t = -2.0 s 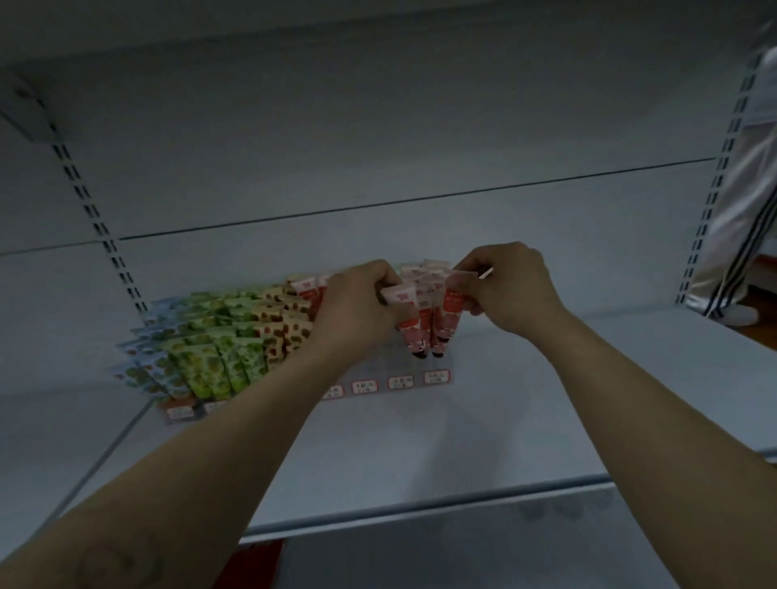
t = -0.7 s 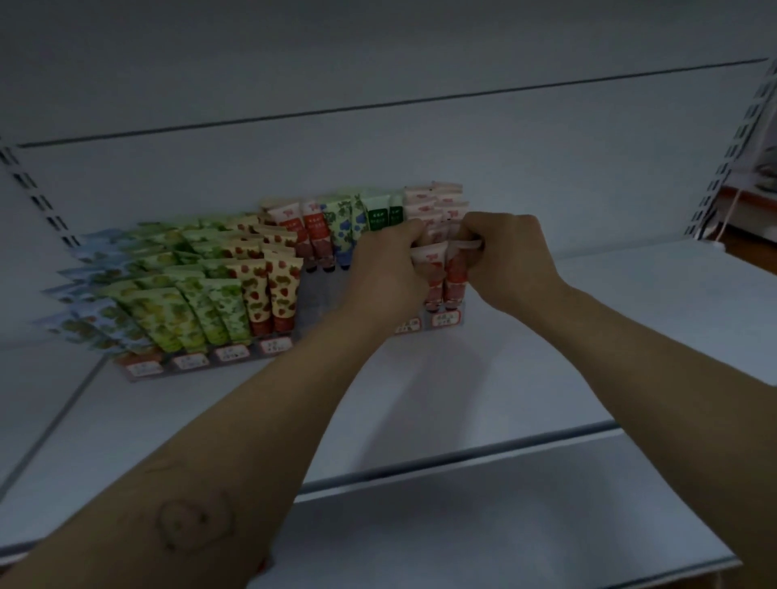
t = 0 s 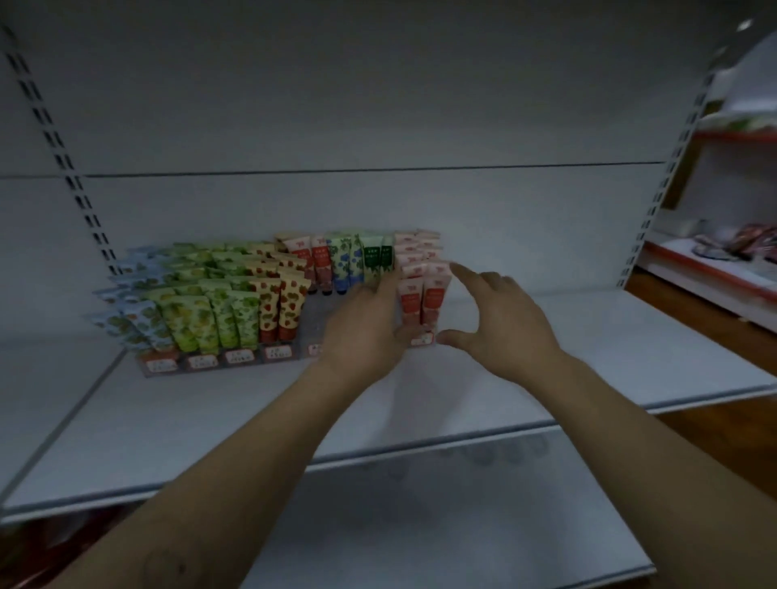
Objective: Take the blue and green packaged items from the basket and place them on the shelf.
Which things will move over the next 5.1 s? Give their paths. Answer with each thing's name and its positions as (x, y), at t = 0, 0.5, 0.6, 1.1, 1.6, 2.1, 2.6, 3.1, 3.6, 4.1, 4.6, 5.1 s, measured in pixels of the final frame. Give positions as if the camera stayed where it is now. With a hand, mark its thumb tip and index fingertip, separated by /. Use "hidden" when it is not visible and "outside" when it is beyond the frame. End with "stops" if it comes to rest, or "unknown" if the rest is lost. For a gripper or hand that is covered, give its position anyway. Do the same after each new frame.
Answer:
green and blue patterned tube: hidden hidden hidden hidden hidden hidden outside (343, 441) (335, 313) (344, 265) (338, 269) (341, 275)
green and blue patterned tube: hidden hidden hidden hidden hidden hidden outside (379, 447) (363, 308) (363, 265) (358, 264) (358, 271)
left hand: (419, 324)/(405, 278) outside outside outside outside outside outside/(375, 560) (343, 409)/(332, 429) (350, 278)/(335, 271) (354, 251)/(341, 244) (346, 249)/(335, 240) (341, 251)/(341, 244)
right hand: (436, 332)/(454, 262) outside/(422, 563) outside outside outside outside outside (366, 408)/(387, 414) (362, 269)/(370, 269) (364, 239)/(361, 238) (367, 248)/(368, 243) (362, 251)/(362, 238)

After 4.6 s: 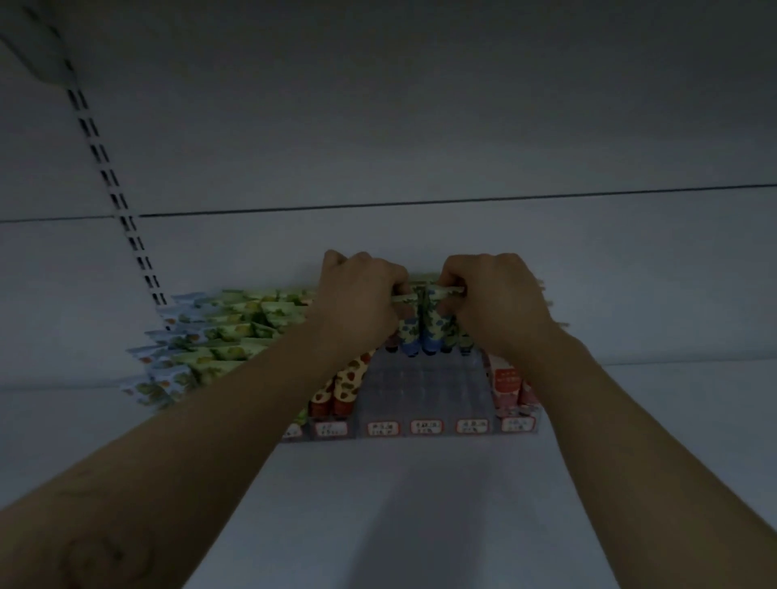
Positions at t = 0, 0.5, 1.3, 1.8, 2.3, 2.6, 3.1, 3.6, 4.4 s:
green and blue patterned tube: (409, 325) (411, 333) (411, 335) (430, 334) (445, 352) (445, 362) (441, 354) stops
green and blue patterned tube: (435, 321) (432, 326) (432, 334) (449, 334) (469, 353) stops
left hand: (419, 302)/(406, 289) (414, 303)/(413, 294) (419, 316)/(410, 299) (439, 314)/(426, 310) (457, 326)/(445, 314) (454, 330)/(444, 320) (459, 405)/(454, 365) outside outside
right hand: (446, 300)/(448, 293) (439, 302)/(439, 285) (436, 305)/(434, 295) (456, 307)/(447, 289) (474, 320)/(464, 306) (480, 319)/(477, 313) (502, 450)/(492, 372) outside outside

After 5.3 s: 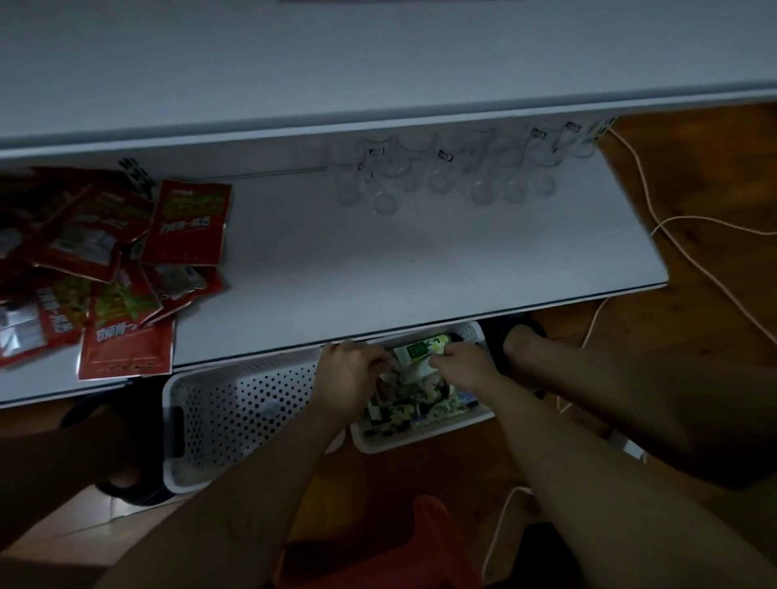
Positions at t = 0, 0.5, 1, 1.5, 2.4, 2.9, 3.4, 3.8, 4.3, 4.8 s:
green and blue patterned tube: hidden (379, 372) (378, 383) (370, 394) (380, 398) (349, 265) hidden outside outside outside
green and blue patterned tube: hidden hidden hidden hidden hidden (387, 259) hidden outside outside outside
left hand: (383, 359)/(386, 365) (383, 343)/(376, 347) (378, 339)/(373, 350) (378, 352)/(373, 358) (392, 366)/(385, 373) (359, 199)/(348, 215) unknown
right hand: (434, 361)/(449, 372) (405, 339)/(409, 349) (403, 345)/(414, 348) (444, 377)/(438, 370) (442, 415)/(456, 412) (371, 229)/(363, 213) outside outside outside outside

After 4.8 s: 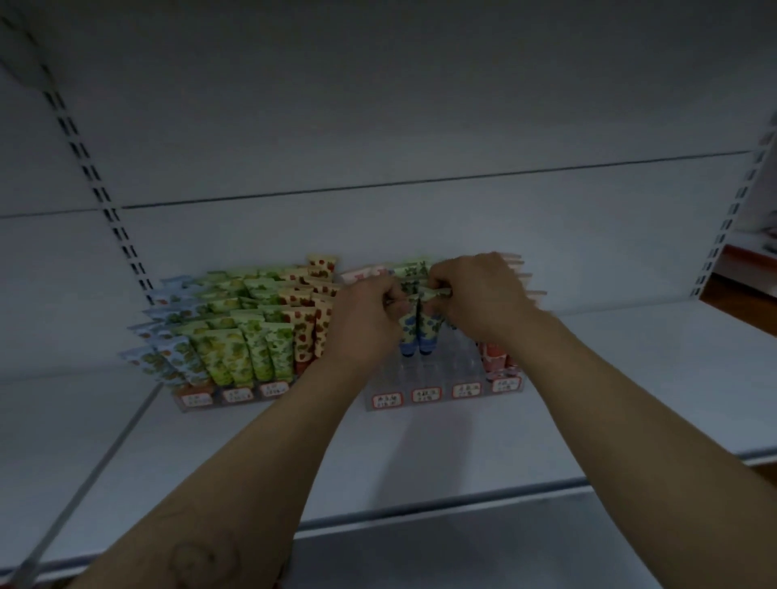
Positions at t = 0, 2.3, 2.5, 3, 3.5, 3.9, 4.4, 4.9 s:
green and blue patterned tube: (408, 325) hidden hidden hidden hidden (389, 365) hidden hidden
green and blue patterned tube: hidden hidden hidden outside outside (411, 556) (399, 340) (408, 336)
green and blue patterned tube: hidden hidden hidden outside outside (476, 535) (468, 333) (435, 330)
left hand: (391, 305)/(398, 312) outside outside outside outside (445, 516)/(418, 510) (416, 326)/(383, 313) (412, 325)/(407, 313)
right hand: (423, 305)/(436, 298) outside outside outside outside (452, 539)/(477, 540) (454, 322)/(464, 294) (429, 318)/(433, 308)

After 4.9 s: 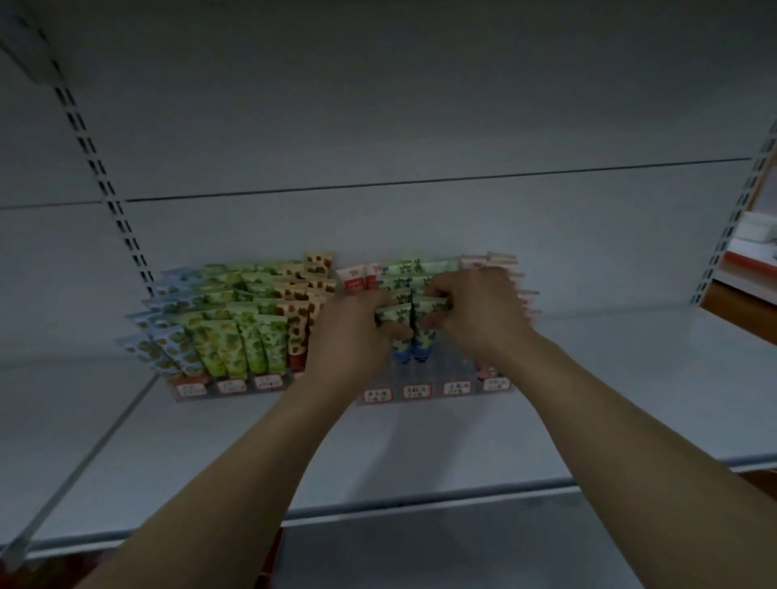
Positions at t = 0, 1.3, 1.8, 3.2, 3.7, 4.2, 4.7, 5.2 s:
left hand: (404, 322)/(400, 310) (411, 319)/(392, 308) (404, 334)/(388, 323) (394, 319)/(390, 313) (376, 394)/(366, 343) outside outside outside
right hand: (421, 316)/(425, 306) (413, 313)/(427, 312) (427, 315)/(437, 310) (407, 316)/(405, 302) (435, 375)/(444, 299) outside outside outside

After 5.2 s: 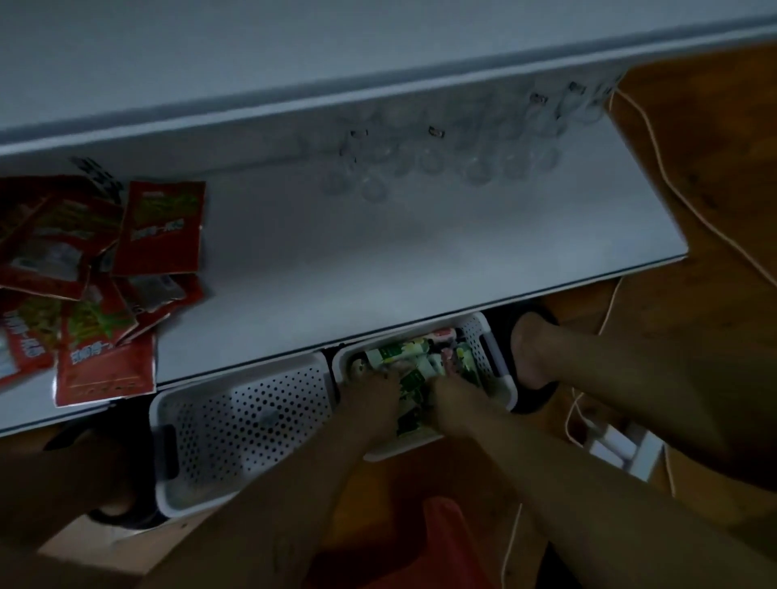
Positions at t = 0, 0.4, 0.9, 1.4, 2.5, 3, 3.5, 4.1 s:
dark green floral tube: hidden hidden (382, 372) (380, 356) hidden hidden outside outside
dark green floral tube: hidden hidden hidden (406, 379) hidden hidden outside outside
left hand: (385, 409)/(392, 363) (395, 402)/(393, 386) (373, 400)/(371, 377) (386, 368)/(366, 370) unknown
right hand: (426, 414)/(438, 419) (410, 396)/(417, 379) (393, 415)/(393, 389) (418, 392)/(430, 413) unknown

